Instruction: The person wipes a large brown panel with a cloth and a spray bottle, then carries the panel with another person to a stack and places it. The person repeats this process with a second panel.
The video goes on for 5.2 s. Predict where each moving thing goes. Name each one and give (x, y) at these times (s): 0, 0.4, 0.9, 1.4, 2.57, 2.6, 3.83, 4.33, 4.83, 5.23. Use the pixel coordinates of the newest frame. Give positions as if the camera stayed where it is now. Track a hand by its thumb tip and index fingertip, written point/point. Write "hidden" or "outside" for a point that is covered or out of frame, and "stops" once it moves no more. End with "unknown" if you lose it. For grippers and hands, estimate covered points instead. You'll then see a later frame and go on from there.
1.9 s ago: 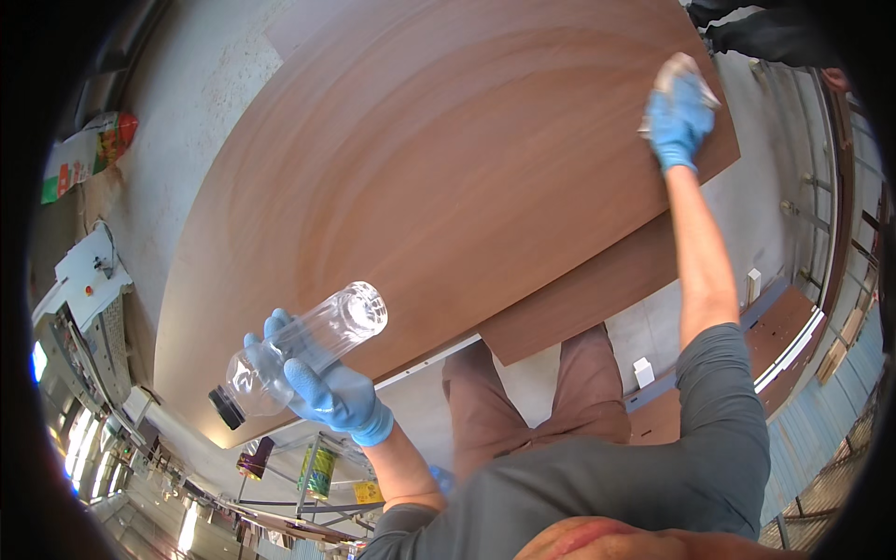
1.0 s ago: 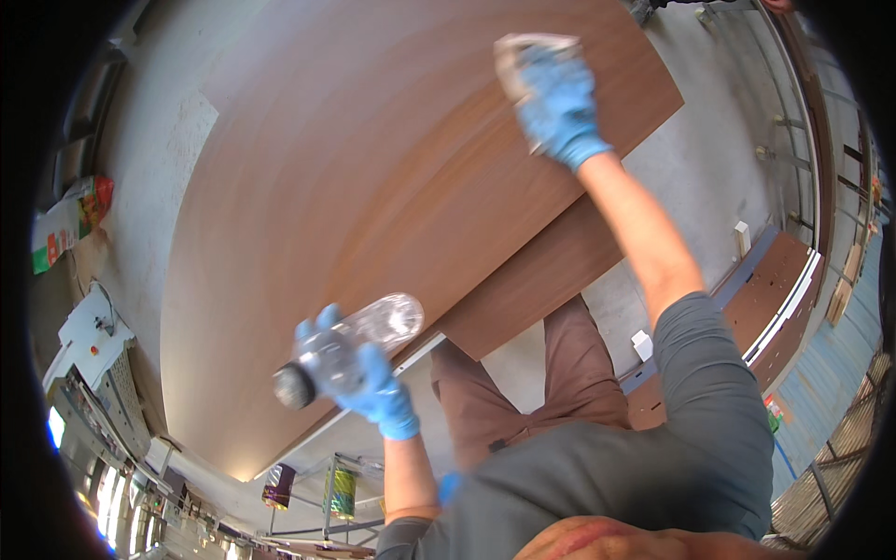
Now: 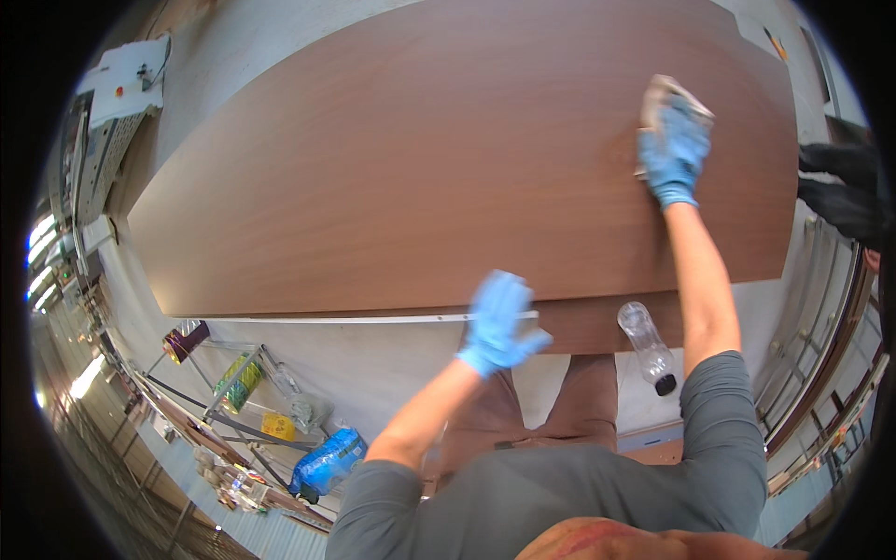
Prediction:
beige wiping cloth: (672, 112) (445, 7) (294, 70) (541, 35) (227, 235) (226, 229) (559, 262) (507, 146) (232, 303) (259, 330)
left hand: (542, 332)/(525, 288) (264, 237)/(245, 242) (268, 237)/(248, 243) (271, 236)/(246, 242) (267, 241)/(254, 240) (267, 240)/(253, 238) (268, 240)/(253, 236) (272, 237)/(255, 231) (225, 328)/(218, 324) (233, 337)/(231, 335)
right hand: (649, 131)/(669, 100) (416, 24)/outside (304, 90)/(281, 77) (509, 32)/(551, 11) (238, 255)/(225, 248) (235, 245)/(222, 235) (546, 269)/(569, 245) (484, 153)/(512, 124) (248, 311)/(230, 305) (264, 339)/(258, 337)

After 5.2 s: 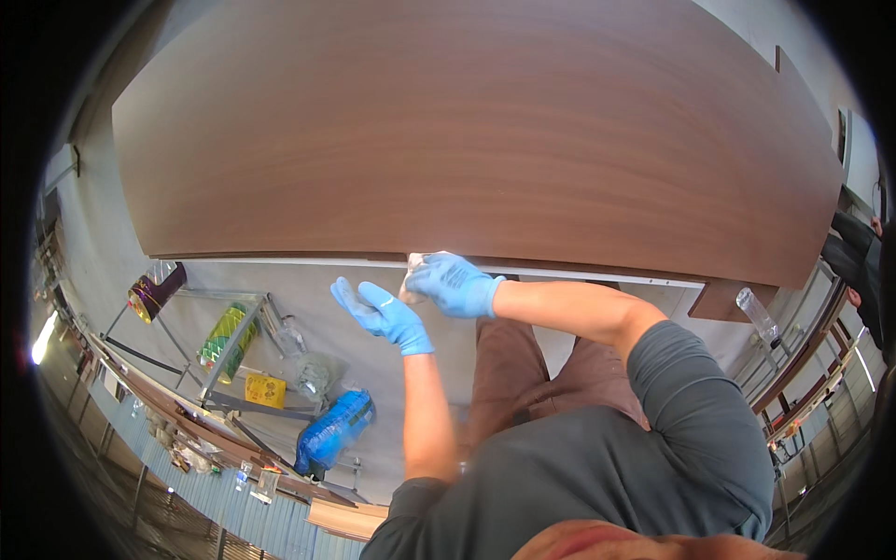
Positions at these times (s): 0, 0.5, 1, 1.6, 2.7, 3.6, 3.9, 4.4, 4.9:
beige wiping cloth: (420, 276) (450, 168) (746, 269) (599, 113) (620, 227) (314, 48) (546, 31) outside (117, 119)
left hand: (362, 287)/(340, 283) (381, 260)/(354, 254) (535, 200)/(496, 179) (356, 120)/(304, 120) (378, 112)/(313, 114) unknown
right hand: (434, 291)/(414, 286) (455, 199)/(429, 173) (732, 260)/(746, 257) (544, 153)/(573, 113) (572, 238)/(603, 218) (288, 95)/(291, 56) (506, 22)/(555, 4) (277, 10)/outside (116, 145)/(107, 126)

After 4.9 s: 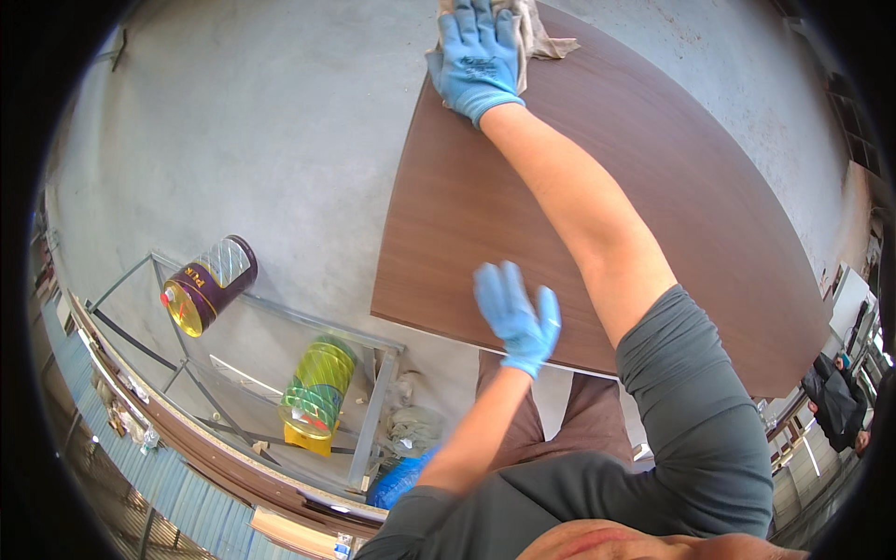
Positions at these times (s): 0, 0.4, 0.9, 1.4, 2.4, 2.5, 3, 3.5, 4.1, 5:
beige wiping cloth: (507, 31) (429, 149) (669, 125) (726, 379) (401, 212) (397, 244) (668, 252) (713, 382) (540, 253) (639, 336)
left hand: (552, 293)/(516, 266) (508, 257)/(452, 244) (475, 252)/(442, 236) (463, 244)/(424, 229) (391, 321)/(357, 307) (368, 333)/(337, 324) (418, 309)/(383, 308) (408, 302)/(391, 304) (435, 321)/(404, 311) (476, 373)/(451, 358)
right hand: (431, 61)/(453, 8) (394, 214)/(376, 183) (625, 149)/(644, 117) (725, 367)/(735, 372) (369, 260)/(370, 224) (368, 293)/(356, 265) (630, 276)/(652, 256) (708, 374)/(718, 377) (480, 294)/(511, 255) (601, 364)/(620, 346)

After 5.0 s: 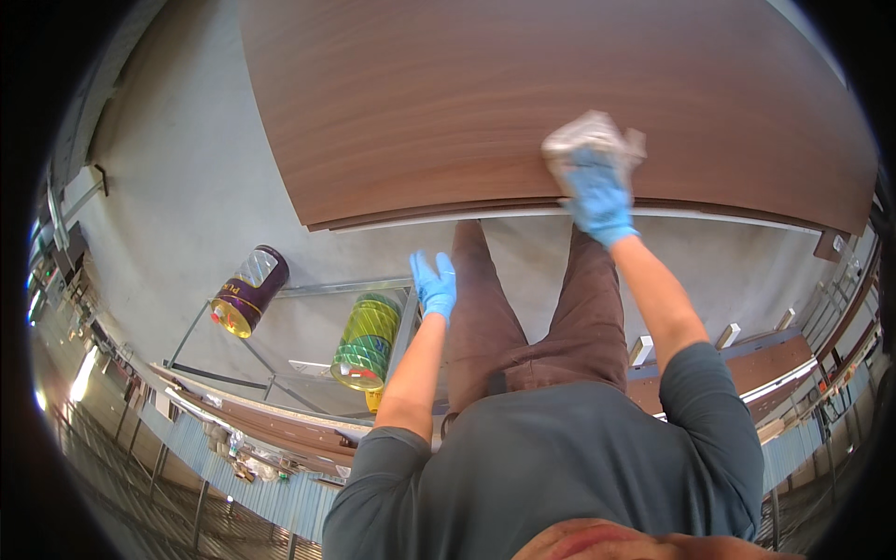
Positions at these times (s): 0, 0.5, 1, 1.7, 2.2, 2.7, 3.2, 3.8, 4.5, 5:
beige wiping cloth: (592, 147) (692, 174) (530, 142) (776, 248) (705, 151) (837, 182) (831, 236) (832, 245) stops
left hand: (441, 256)/(418, 252) (432, 273)/(419, 272) (409, 264)/(397, 263) (603, 240)/(580, 220) (669, 189)/(664, 152) (793, 174)/(796, 142) (784, 185)/(788, 139) (794, 190)/(794, 143) (523, 214)/(501, 226) (501, 234)/(458, 225)
right hand: (566, 198)/(567, 165) (636, 195)/(682, 167) (504, 192)/(510, 146) (788, 249)/(788, 241) (684, 177)/(695, 150) (830, 180)/(835, 170) (824, 233)/(831, 234) (796, 260)/(801, 260) (735, 268)/(728, 261) (665, 326)/(660, 326)

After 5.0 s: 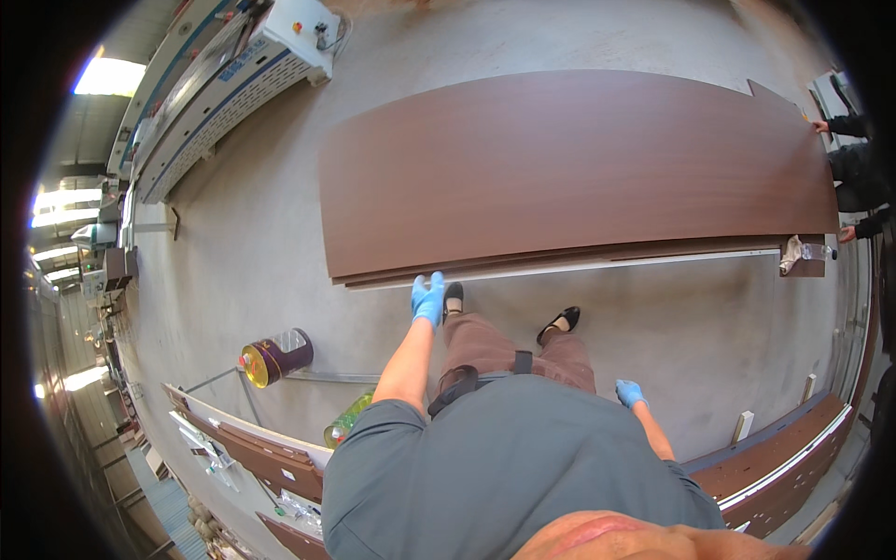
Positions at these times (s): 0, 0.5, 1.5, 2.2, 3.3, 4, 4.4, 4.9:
large brown wooden panel: (595, 165) (595, 165) (595, 165) (495, 151) (467, 146) (378, 96) (388, 118) (339, 107)
left hand: (438, 274)/(420, 278) (322, 300)/(322, 311) (286, 204)/(288, 206) (341, 134)/(345, 136) (306, 128)/(307, 129) (214, 123)/(210, 120) (203, 175)/(206, 161) (197, 191)/(205, 178)
right hand: (616, 379)/(615, 385) (457, 317)/(465, 312) (338, 306)/(351, 308) (320, 270)/(321, 275) (337, 249)/(347, 228) (319, 209)/(322, 188) (328, 203)/(326, 184) (271, 210)/(290, 206)

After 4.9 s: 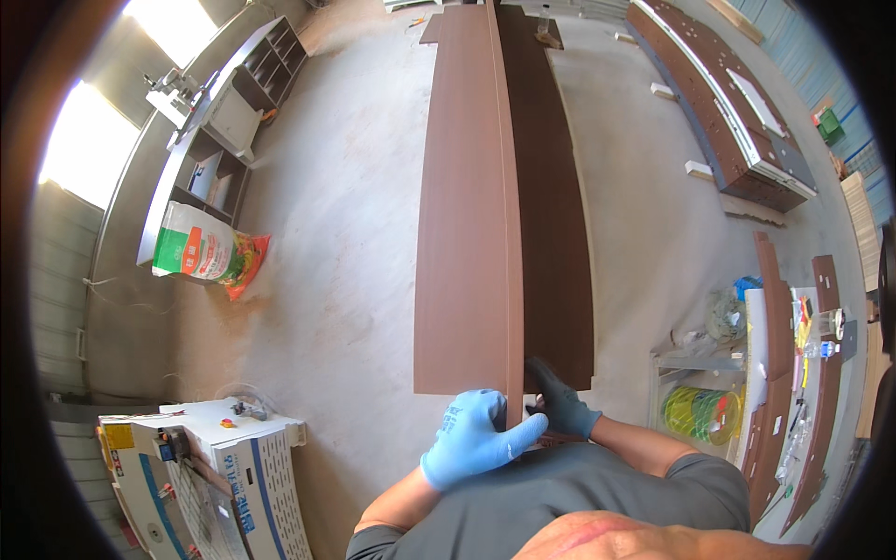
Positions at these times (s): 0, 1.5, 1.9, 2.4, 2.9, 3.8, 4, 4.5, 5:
large brown wooden panel: (501, 182) (591, 180) (594, 184) (665, 179) (700, 165) (671, 81) (672, 70) (680, 63) (704, 65)
left hand: (539, 420)/(508, 425) (503, 368)/(518, 360) (473, 378)/(493, 365) (555, 370)/(564, 353) (626, 297)/(627, 288) (624, 173)/(632, 184) (631, 152)/(640, 164) (645, 123)/(653, 137) (685, 114)/(689, 118)
right hand: (530, 398)/(532, 367) (618, 414)/(615, 399) (634, 406)/(626, 394) (695, 379)/(683, 367) (744, 310)/(734, 301) (728, 187)/(719, 191) (724, 170)/(715, 174) (728, 148)/(721, 153) (748, 136)/(741, 139)

